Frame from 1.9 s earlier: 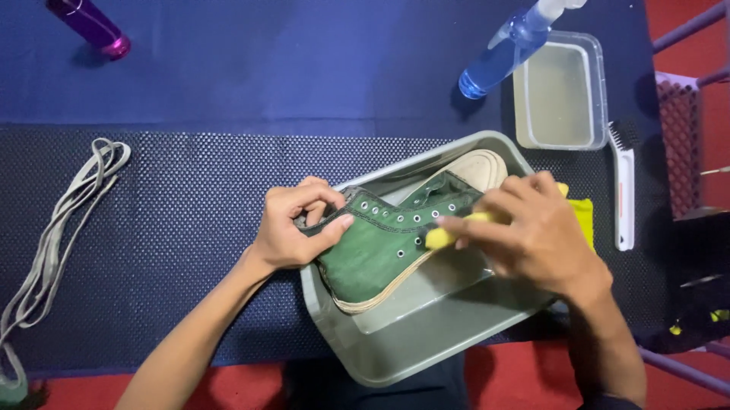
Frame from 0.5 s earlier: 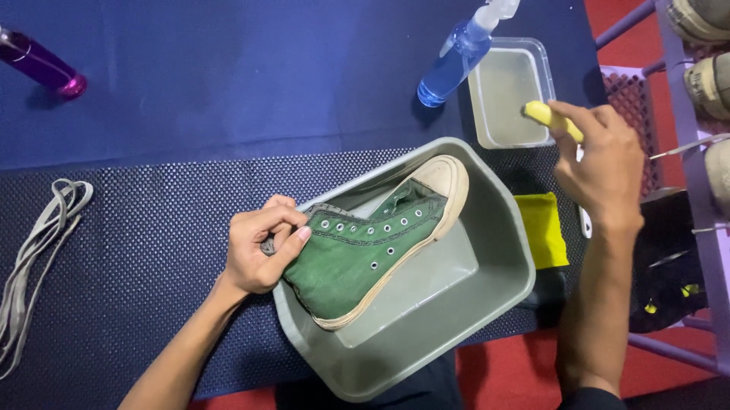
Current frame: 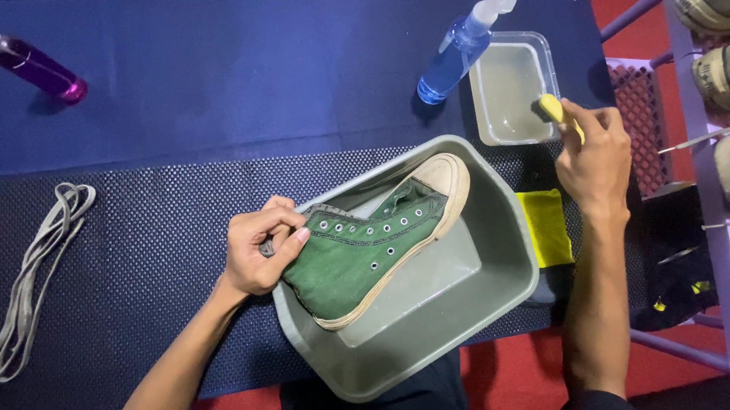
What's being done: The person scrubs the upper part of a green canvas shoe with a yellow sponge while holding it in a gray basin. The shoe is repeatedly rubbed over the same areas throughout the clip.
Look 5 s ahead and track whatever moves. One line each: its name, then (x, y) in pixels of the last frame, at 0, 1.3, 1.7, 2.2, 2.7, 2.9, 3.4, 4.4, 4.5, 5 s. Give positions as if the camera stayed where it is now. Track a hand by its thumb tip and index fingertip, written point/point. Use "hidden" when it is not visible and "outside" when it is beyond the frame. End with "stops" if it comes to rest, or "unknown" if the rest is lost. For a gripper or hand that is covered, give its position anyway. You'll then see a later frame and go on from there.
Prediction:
yellow scrub brush: (568, 122) (476, 196) (447, 202) (445, 188) (430, 188) (424, 186) (402, 206) (388, 188) (378, 213) (377, 209)
right hand: (567, 127)/(562, 104) (461, 217)/(428, 208) (425, 227)/(439, 233) (432, 212)/(414, 215) (422, 201)/(396, 211) (410, 213)/(394, 214) (403, 224)/(368, 235) (389, 194)/(360, 213) (369, 227)/(346, 244) (379, 223)/(344, 235)

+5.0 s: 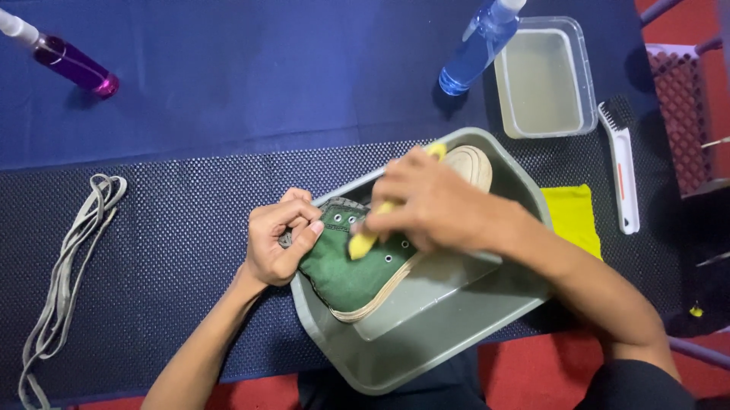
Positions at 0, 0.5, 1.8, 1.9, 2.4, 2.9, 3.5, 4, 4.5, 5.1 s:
yellow scrub brush: (396, 202) (401, 181) (384, 196) (393, 180) (379, 206) (376, 226) (399, 212) (396, 229) (403, 234) (420, 217)
right hand: (397, 216)/(362, 228) (382, 191)/(371, 206) (371, 200)/(334, 216) (370, 192)/(350, 200) (353, 225)/(330, 232) (359, 241)/(332, 254) (385, 229)/(350, 239) (374, 251)/(355, 259) (392, 264)/(370, 264) (405, 242)/(377, 243)

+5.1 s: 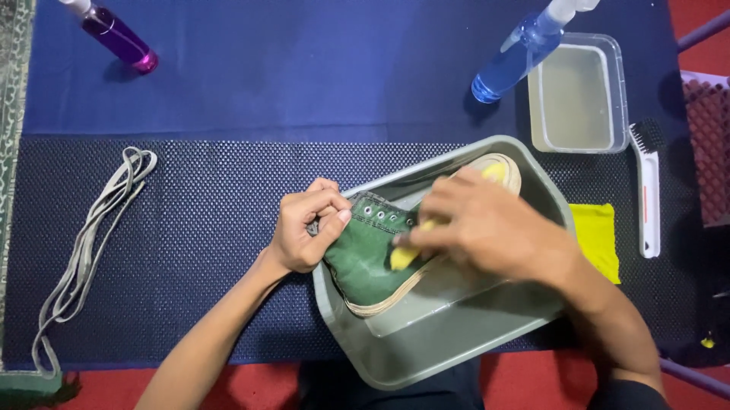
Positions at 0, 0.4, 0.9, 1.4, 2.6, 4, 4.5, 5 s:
yellow scrub brush: (447, 216) (450, 214) (464, 209) (459, 230) (511, 211) (530, 177) (511, 182) (489, 195)
right hand: (430, 240)/(401, 239) (457, 244)/(414, 237) (460, 241)/(417, 235) (464, 272)/(426, 258) (511, 239)/(461, 228) (505, 203)/(481, 190) (497, 205)/(474, 202) (521, 205)/(480, 192)

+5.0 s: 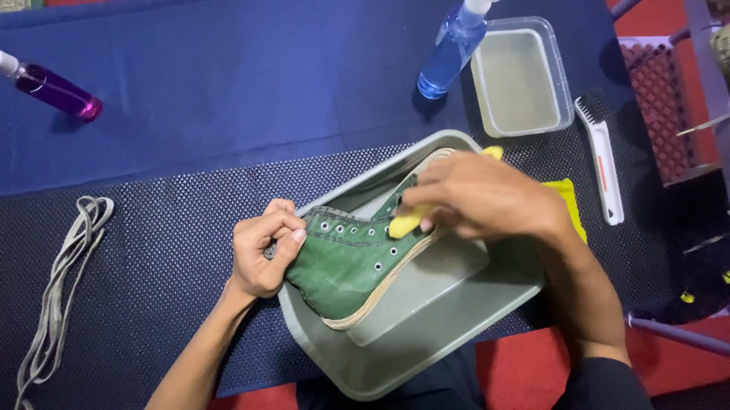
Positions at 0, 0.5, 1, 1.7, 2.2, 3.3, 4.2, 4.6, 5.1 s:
yellow scrub brush: (445, 192) (452, 205) (430, 229) (434, 247) (409, 259) (373, 241) (513, 158) (565, 105) (578, 100)
right hand: (476, 198)/(436, 191) (438, 231)/(411, 235) (420, 251)/(388, 256) (424, 275)/(388, 271) (391, 275)/(357, 279) (352, 269)/(328, 273) (520, 167)/(493, 133) (563, 112)/(560, 88) (581, 107)/(578, 83)

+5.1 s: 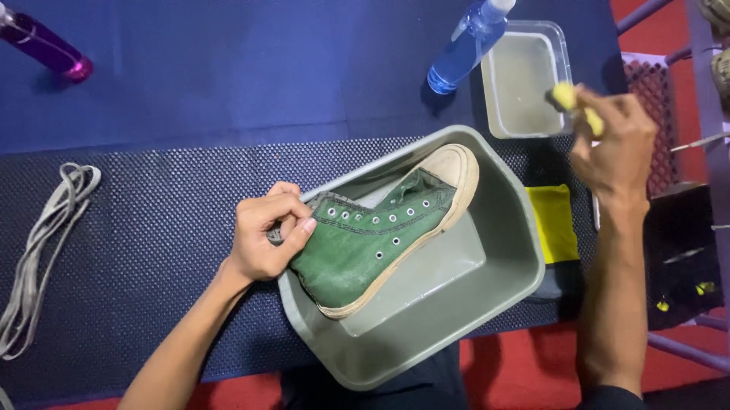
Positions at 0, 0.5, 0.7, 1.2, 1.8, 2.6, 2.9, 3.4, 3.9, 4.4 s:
yellow scrub brush: (579, 108) (438, 192) (359, 220) (349, 231) (358, 231) (358, 286) (362, 277) (373, 246) (388, 241) (394, 241)
right hand: (582, 115)/(582, 91) (448, 179)/(426, 188) (340, 233)/(317, 229) (322, 249)/(302, 240) (341, 248)/(331, 248) (327, 316)/(333, 313) (335, 306)/(343, 301) (349, 267)/(349, 269) (388, 267)/(366, 268) (381, 266)/(382, 268)

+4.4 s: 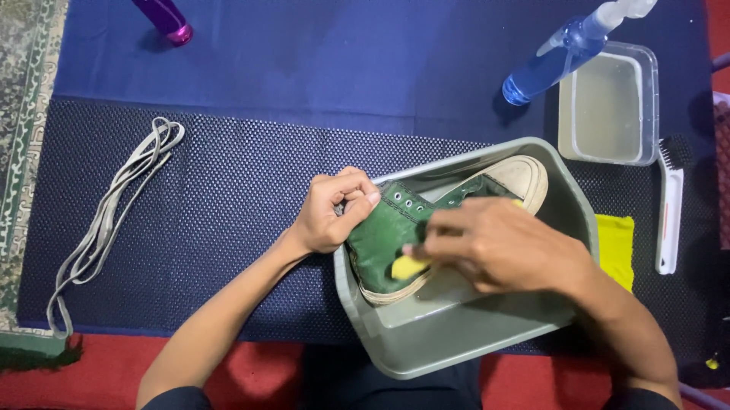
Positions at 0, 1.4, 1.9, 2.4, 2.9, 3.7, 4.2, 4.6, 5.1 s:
yellow scrub brush: (456, 239) (425, 281) (396, 256) (398, 258) (414, 250) (439, 234) (442, 244) (464, 218) (466, 233)
right hand: (438, 261)/(440, 263) (385, 304)/(379, 294) (359, 286)/(367, 283) (373, 288)/(366, 286) (387, 273)/(374, 276) (420, 250)/(391, 257) (426, 271)/(401, 277) (453, 248)/(415, 247) (444, 262)/(421, 264)

